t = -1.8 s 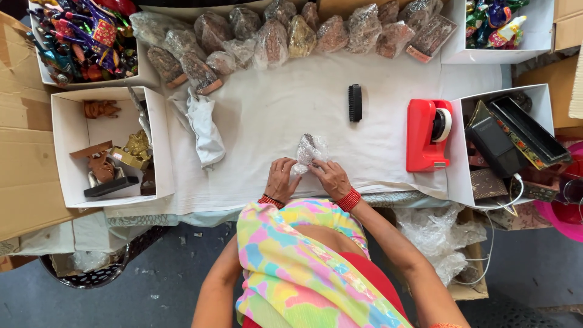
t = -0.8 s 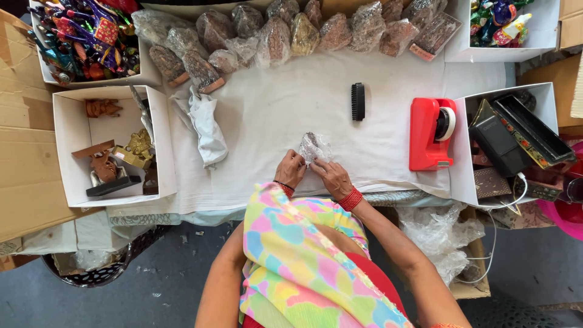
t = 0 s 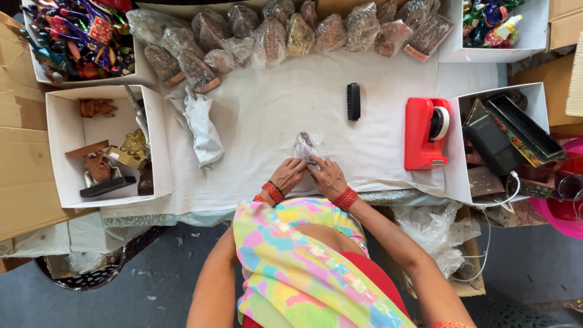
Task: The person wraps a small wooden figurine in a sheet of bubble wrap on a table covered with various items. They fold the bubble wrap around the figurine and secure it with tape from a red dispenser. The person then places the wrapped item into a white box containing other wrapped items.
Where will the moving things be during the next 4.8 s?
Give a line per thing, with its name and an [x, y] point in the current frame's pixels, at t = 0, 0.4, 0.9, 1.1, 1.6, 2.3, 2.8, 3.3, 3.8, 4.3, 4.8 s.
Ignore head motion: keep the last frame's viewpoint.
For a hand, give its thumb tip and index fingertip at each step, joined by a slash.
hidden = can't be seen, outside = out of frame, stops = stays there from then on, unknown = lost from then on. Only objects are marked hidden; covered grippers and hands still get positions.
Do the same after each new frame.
left hand: [299, 174]/[302, 168] [300, 168]/[309, 156] [302, 166]/[310, 157] [302, 166]/[310, 158] [298, 170]/[304, 152] [299, 167]/[304, 151] [306, 171]/[304, 153] [305, 166]/[305, 156] [298, 174]/[307, 159] [295, 169]/[305, 170] [299, 171]/[305, 169]
right hand: [316, 175]/[306, 167] [319, 147]/[332, 134] [319, 143]/[325, 138] [317, 143]/[320, 139] [311, 158]/[305, 149] [330, 168]/[326, 155] [320, 167]/[318, 161] [316, 169]/[312, 164] [314, 167]/[313, 163] [313, 165]/[317, 153] [309, 164]/[311, 156]

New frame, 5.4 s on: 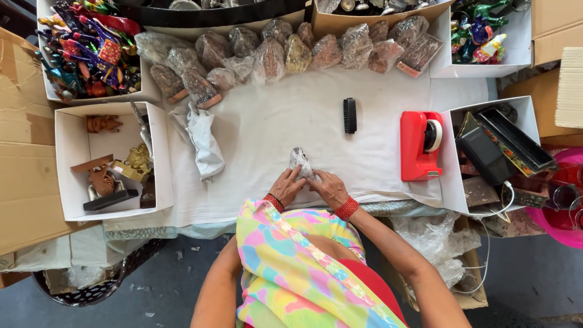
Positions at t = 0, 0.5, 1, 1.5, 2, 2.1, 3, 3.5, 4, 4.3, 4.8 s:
bubble-wrapped small figurine: [300, 163] [306, 164] [310, 163] [310, 160] [311, 158] [310, 158] [310, 161] stops
left hand: [297, 187]/[304, 181] [295, 180]/[301, 179] [295, 177]/[301, 178] [312, 173]/[312, 166] [315, 171]/[314, 168] [315, 171]/[314, 168] [305, 163]/[304, 161] [307, 187]/[309, 182] [303, 190]/[307, 185] stops
right hand: [312, 186]/[307, 178] [321, 173]/[315, 160] [327, 172]/[325, 158] [326, 169]/[326, 159] [324, 168]/[326, 161] [323, 168]/[325, 162] [320, 176]/[321, 162] [323, 159]/[330, 152] [312, 157]/[314, 151] stops

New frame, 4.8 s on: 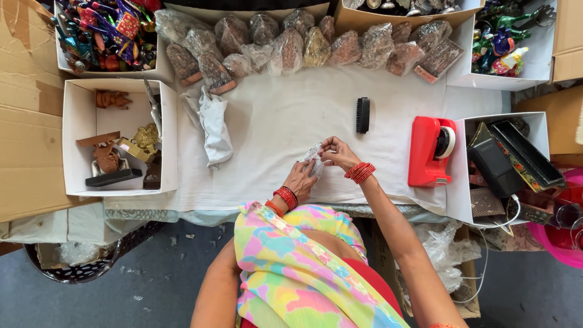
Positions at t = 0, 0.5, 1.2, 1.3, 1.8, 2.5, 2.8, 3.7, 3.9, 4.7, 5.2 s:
left hand: [307, 187]/[311, 181] [307, 187]/[311, 181] [307, 187]/[312, 180] [307, 188]/[312, 181] [306, 187]/[312, 179] [308, 186]/[316, 177] [308, 185]/[312, 180] [225, 207]/[223, 208] [179, 240]/[174, 242] [130, 267]/[107, 275] [157, 214]/[158, 209]
right hand: [321, 155]/[322, 146] [316, 153]/[319, 145] [313, 152]/[315, 145] [312, 152]/[315, 146] [313, 157]/[308, 141] [314, 162]/[306, 150] [323, 154]/[315, 145] [337, 175]/[322, 158] [326, 178]/[316, 162] [330, 177]/[325, 166] [323, 183]/[323, 167]

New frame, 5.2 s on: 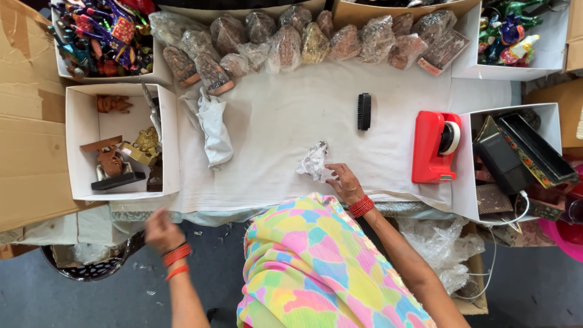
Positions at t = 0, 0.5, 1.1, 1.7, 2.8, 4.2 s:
bubble-wrapped small figurine: [314, 161] [320, 161] [332, 140] [336, 150] [347, 159] [337, 148]
left hand: [163, 213]/[164, 209] [317, 157]/[309, 150] [333, 150]/[331, 140] [337, 157]/[337, 144] [344, 182]/[346, 144] [338, 165]/[333, 146]
right hand: [326, 182]/[327, 165] [316, 179]/[328, 156] [347, 154]/[360, 130] [351, 173]/[360, 158] [377, 160]/[351, 154] [354, 166]/[350, 160]

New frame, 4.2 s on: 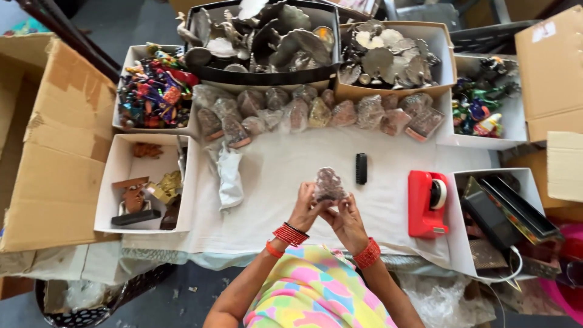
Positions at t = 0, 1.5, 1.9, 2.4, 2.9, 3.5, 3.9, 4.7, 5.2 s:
bubble-wrapped small figurine: [329, 187] [253, 172] [177, 161] [202, 149] [205, 143] [193, 140] [190, 131] stops
white cloth: [230, 178] [230, 178] [230, 178] [252, 237] [298, 224] [298, 216] [297, 217] [291, 205] [291, 207]
left hand: [329, 202]/[325, 185] [263, 184]/[260, 182] [196, 167]/[189, 166] [217, 160]/[211, 158] [216, 156]/[208, 154] [207, 153]/[197, 153] [220, 156]/[204, 162] [110, 184]/[98, 179] [133, 179]/[136, 181]
right hand: [343, 202]/[340, 198] [326, 214]/[329, 202] [249, 199]/[246, 180] [277, 221]/[267, 224] [319, 226]/[310, 225] [316, 224]/[309, 222] [315, 220]/[307, 219] [302, 226]/[298, 203] [304, 224]/[300, 205]

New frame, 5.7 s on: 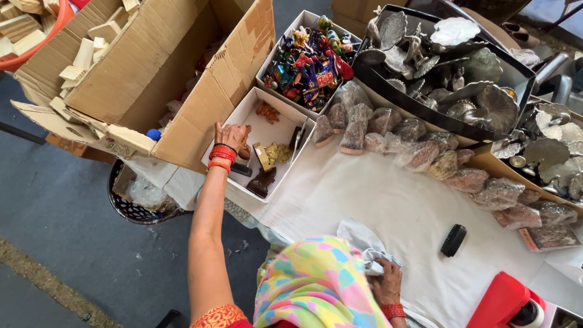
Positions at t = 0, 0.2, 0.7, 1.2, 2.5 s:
white cloth: [364, 244] [363, 245] [363, 254] [365, 253] [374, 237]
small reddish-brown figurine: [267, 112] [267, 112] [273, 112] [279, 117] [272, 98]
left hand: [247, 135]/[244, 130] [251, 137]/[252, 126] [269, 113]/[264, 100] [271, 116]/[271, 111] [280, 163]/[279, 150]
right hand: [371, 275]/[377, 259] [371, 276]/[377, 259] [374, 286]/[378, 268] [373, 280]/[383, 266] [400, 253]/[394, 246]

